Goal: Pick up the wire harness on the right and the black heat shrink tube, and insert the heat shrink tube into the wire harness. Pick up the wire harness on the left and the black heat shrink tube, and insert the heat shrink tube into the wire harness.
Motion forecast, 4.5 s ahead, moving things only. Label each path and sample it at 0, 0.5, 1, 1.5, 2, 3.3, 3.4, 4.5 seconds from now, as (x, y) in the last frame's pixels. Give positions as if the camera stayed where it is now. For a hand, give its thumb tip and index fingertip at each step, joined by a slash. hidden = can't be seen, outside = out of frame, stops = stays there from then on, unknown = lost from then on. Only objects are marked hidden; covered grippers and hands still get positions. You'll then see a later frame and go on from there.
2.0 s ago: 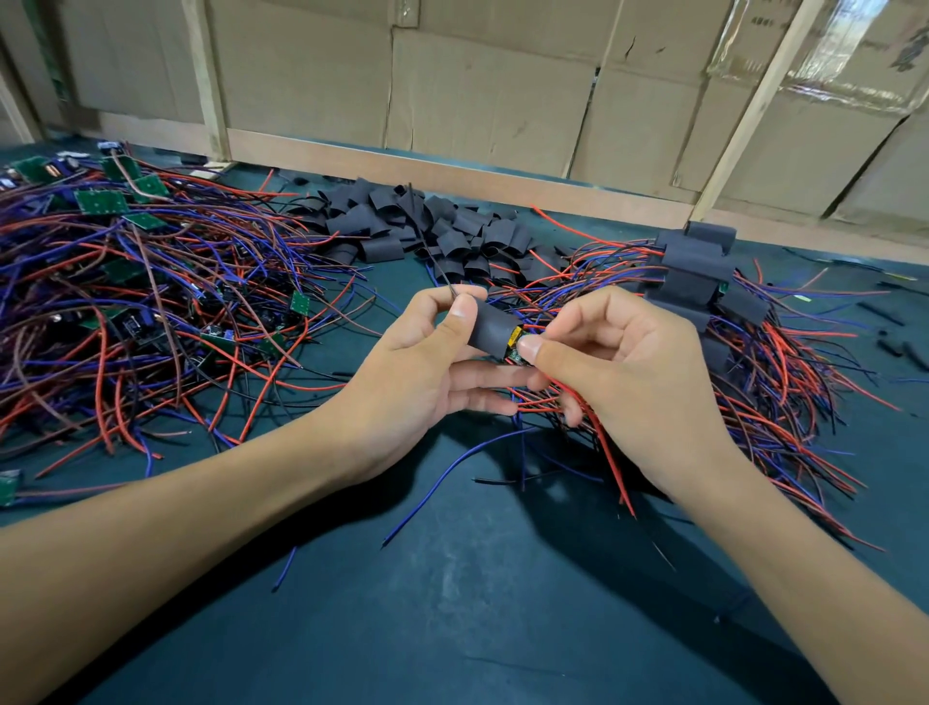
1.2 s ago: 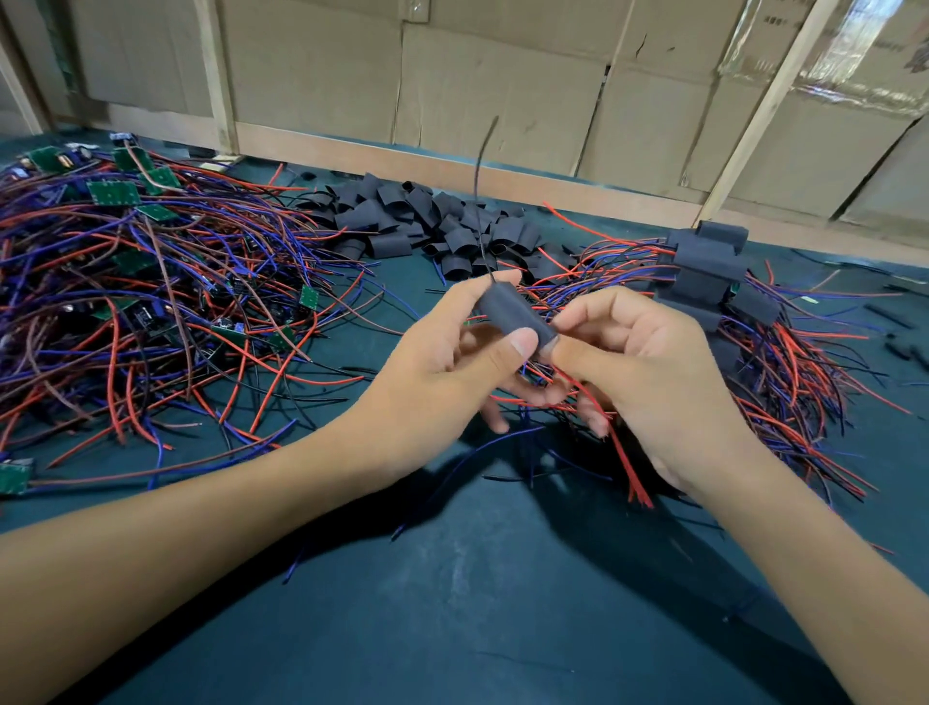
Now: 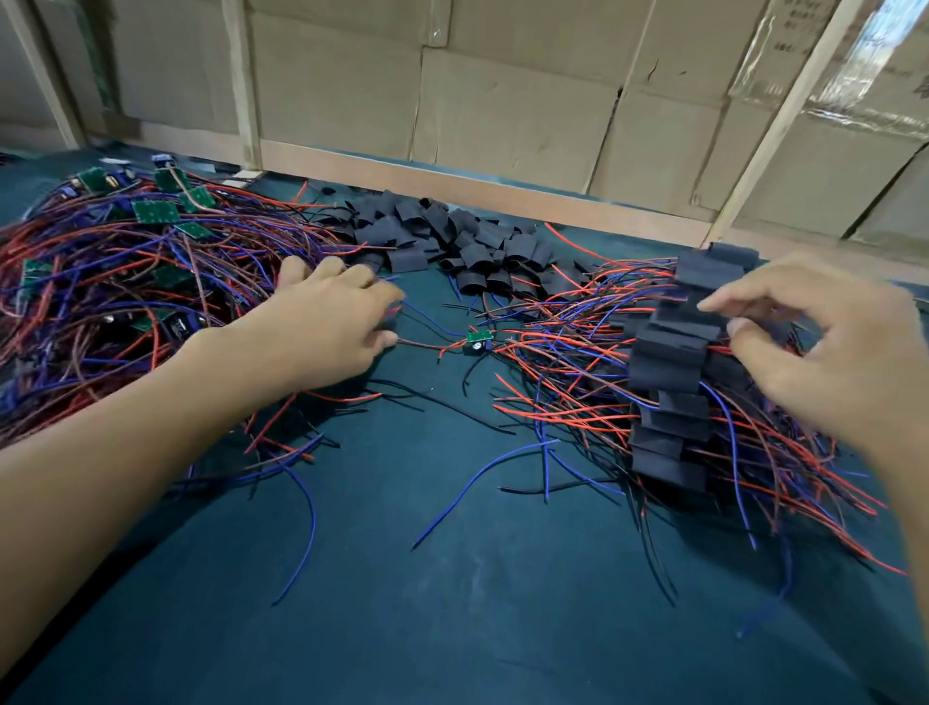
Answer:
wire harness with circuit board: (478, 342) (476, 352) (543, 293) (632, 364) (635, 359) (651, 325) (654, 327) (666, 345)
black heat shrink tube: hidden hidden hidden hidden hidden (442, 296) (436, 300) (458, 327)
left hand: (394, 327)/(397, 292) (465, 351)/(469, 331) (514, 305)/(522, 278) (466, 256)/(475, 264) (495, 285)/(450, 280) (442, 326)/(443, 308) (426, 336)/(440, 312) (447, 359)/(450, 318)
right hand: (738, 318)/(704, 304) (652, 343)/(618, 342) (550, 368)/(544, 340) (576, 343)/(564, 338) (598, 346)/(590, 347) (620, 315)/(617, 313) (625, 316)/(626, 315) (629, 333)/(631, 329)

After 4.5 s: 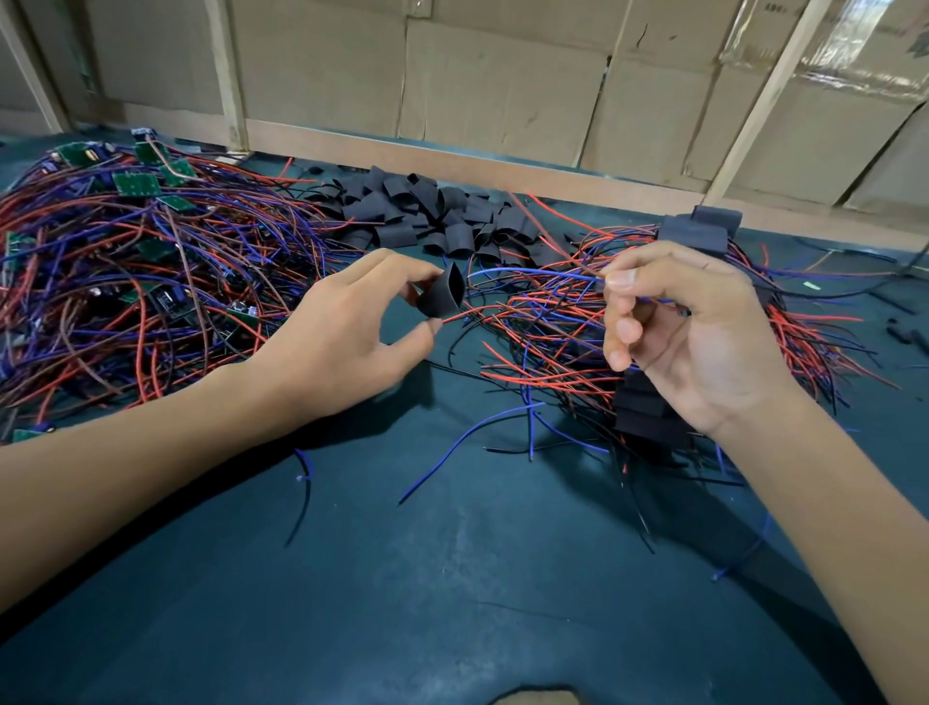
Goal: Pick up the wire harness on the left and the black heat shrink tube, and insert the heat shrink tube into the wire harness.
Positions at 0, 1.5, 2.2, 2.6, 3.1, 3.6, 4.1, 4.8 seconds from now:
wire harness with circuit board: (639, 295) (646, 318) (659, 323) (654, 321) (605, 320) (554, 283) (531, 298) (542, 316)
black heat shrink tube: (441, 292) (445, 294) (438, 295) (447, 307) (474, 350) (463, 302) (478, 310) (508, 315)
left hand: (431, 324)/(433, 284) (431, 321)/(437, 280) (430, 319)/(435, 282) (432, 321)/(436, 295) (449, 342)/(446, 328) (442, 321)/(438, 285) (454, 322)/(449, 284) (478, 328)/(483, 271)
right hand: (607, 289)/(607, 283) (578, 339)/(563, 334) (573, 340)/(562, 342) (561, 354)/(548, 344) (513, 308)/(545, 330) (564, 291)/(552, 277) (554, 304)/(545, 309) (548, 312)/(547, 313)

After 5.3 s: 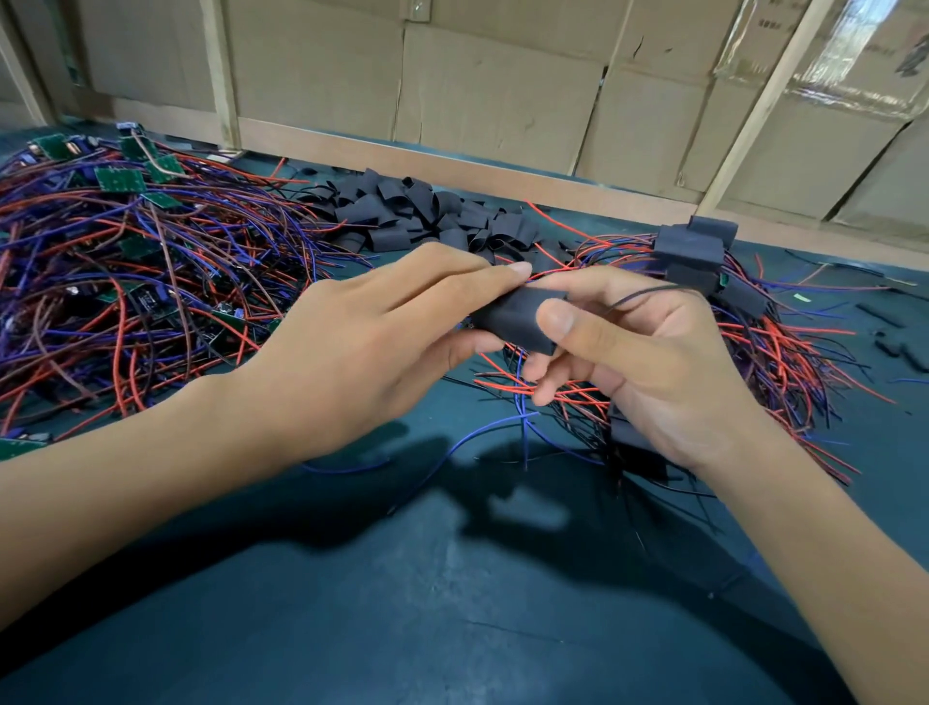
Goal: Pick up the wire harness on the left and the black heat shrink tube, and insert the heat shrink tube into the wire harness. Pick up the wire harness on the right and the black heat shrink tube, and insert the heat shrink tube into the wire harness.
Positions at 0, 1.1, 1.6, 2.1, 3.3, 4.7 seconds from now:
wire harness with circuit board: (534, 323) (688, 255) (668, 270) stops
black heat shrink tube: (520, 318) (685, 251) (669, 268) stops
wire harness with circuit board: hidden (317, 297) (344, 237) (479, 305) (478, 338) (544, 362)
left hand: (485, 330)/(505, 258) (334, 297)/(336, 259) (352, 248)/(367, 188) (435, 293)/(508, 241) (432, 288)/(442, 268) (397, 252)/(384, 225)
right hand: (538, 316)/(521, 293) (689, 264)/(712, 244) unknown

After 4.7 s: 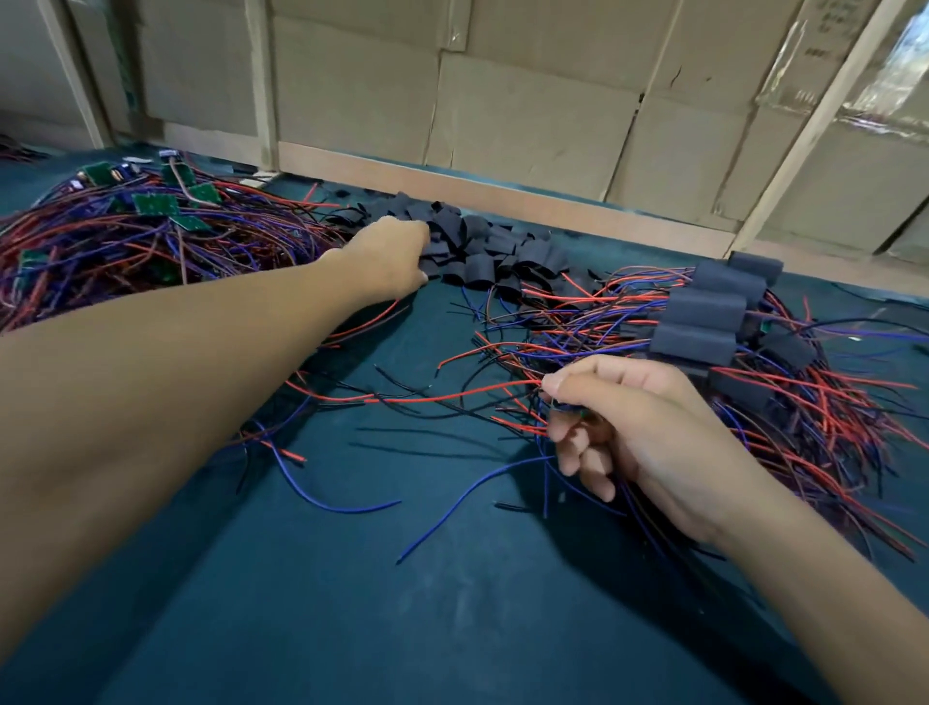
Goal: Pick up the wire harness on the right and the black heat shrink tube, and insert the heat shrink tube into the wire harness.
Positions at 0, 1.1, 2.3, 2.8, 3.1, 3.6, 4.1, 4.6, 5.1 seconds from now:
wire harness with circuit board: (569, 406) (633, 390) (634, 386) (643, 387) (648, 382) (641, 384) (671, 375) (683, 384) (675, 381)
black heat shrink tube: hidden (419, 344) (420, 355) (424, 357) (425, 352) (430, 356) (428, 352) (432, 359) (422, 367)
left hand: (423, 278)/(412, 250) (418, 377)/(427, 279) (419, 392)/(435, 286) (419, 392)/(433, 278) (419, 389)/(432, 289) (422, 385)/(431, 296) (420, 384)/(434, 296) (415, 383)/(435, 301) (404, 390)/(446, 312)
right hand: (542, 383)/(546, 402) (582, 355)/(594, 359) (587, 351)/(611, 361) (585, 363)/(602, 368) (599, 361)/(608, 365) (604, 362)/(615, 365) (623, 347)/(632, 352) (626, 340)/(635, 355) (610, 355)/(599, 335)

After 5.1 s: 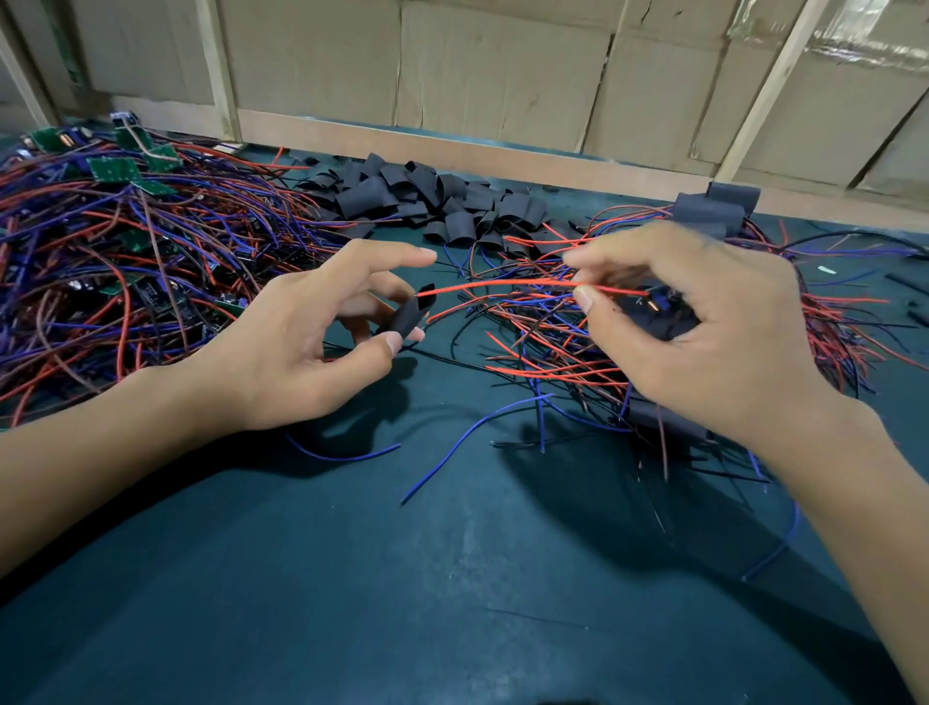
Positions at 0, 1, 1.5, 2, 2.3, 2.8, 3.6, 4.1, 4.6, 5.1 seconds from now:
wire harness with circuit board: (660, 302) (623, 424) (621, 423) (619, 433) (613, 442) (592, 409) (569, 380) (517, 310) (491, 308) (494, 312)
black heat shrink tube: (409, 314) (423, 322) (435, 322) (453, 323) (458, 339) (422, 296) (438, 297) (396, 271) (439, 306) (449, 317)
left hand: (393, 338)/(428, 256) (415, 352)/(444, 268) (425, 353)/(445, 257) (442, 350)/(458, 272) (435, 348)/(459, 311) (387, 285)/(412, 270) (404, 291)/(418, 281) (388, 288)/(397, 243) (425, 326)/(441, 264) (429, 334)/(448, 279)
right hand: (595, 284)/(583, 265) (542, 297)/(519, 313) (508, 316)/(513, 355) (504, 344)/(506, 384) (495, 351)/(493, 395) (511, 364)/(519, 379) (487, 335)/(494, 298) (522, 327)/(506, 343) (527, 323)/(510, 325) (521, 330)/(507, 332)

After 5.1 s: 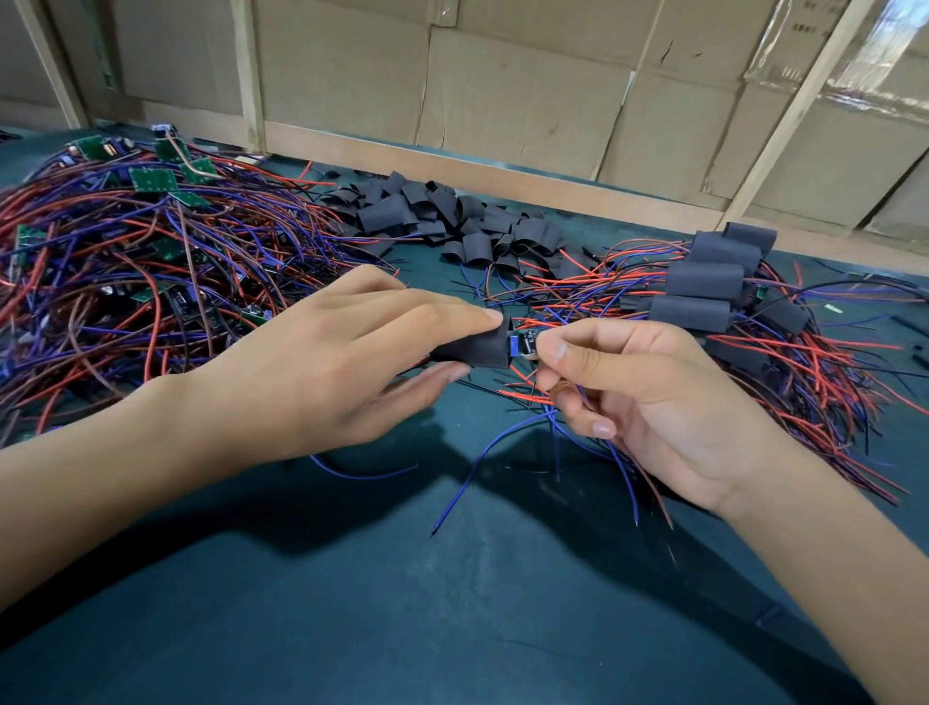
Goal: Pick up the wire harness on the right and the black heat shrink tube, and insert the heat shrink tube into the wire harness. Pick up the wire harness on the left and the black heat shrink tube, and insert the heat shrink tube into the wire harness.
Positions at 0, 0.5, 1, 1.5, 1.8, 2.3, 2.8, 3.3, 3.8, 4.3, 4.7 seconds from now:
wire harness with circuit board: (524, 345) (525, 338) (527, 349) (661, 237) (745, 254) stops
black heat shrink tube: (476, 345) (477, 346) (489, 349) (661, 237) (747, 253) stops
wire harness with circuit board: hidden hidden hidden hidden (307, 328) (312, 332) (317, 336) (442, 313) (511, 350) (698, 341) (625, 359)
left hand: (453, 359)/(474, 306) (456, 362)/(491, 304) (461, 368)/(486, 311) (401, 284)/(407, 202) (302, 287)/(289, 262) (314, 284)/(310, 223) (325, 321)/(290, 315) (458, 320)/(463, 286) (488, 380)/(506, 305) (438, 295)/(425, 323) (350, 252)/(364, 247)
right hand: (549, 363)/(532, 362) (556, 354)/(541, 356) (539, 344)/(534, 351) (699, 240)/(691, 236) (770, 248)/(786, 204) (774, 240)/(781, 194) (557, 382)/(513, 373) (485, 389)/(481, 343) (554, 336)/(538, 328) (715, 221)/(668, 233) (613, 287)/(574, 303)

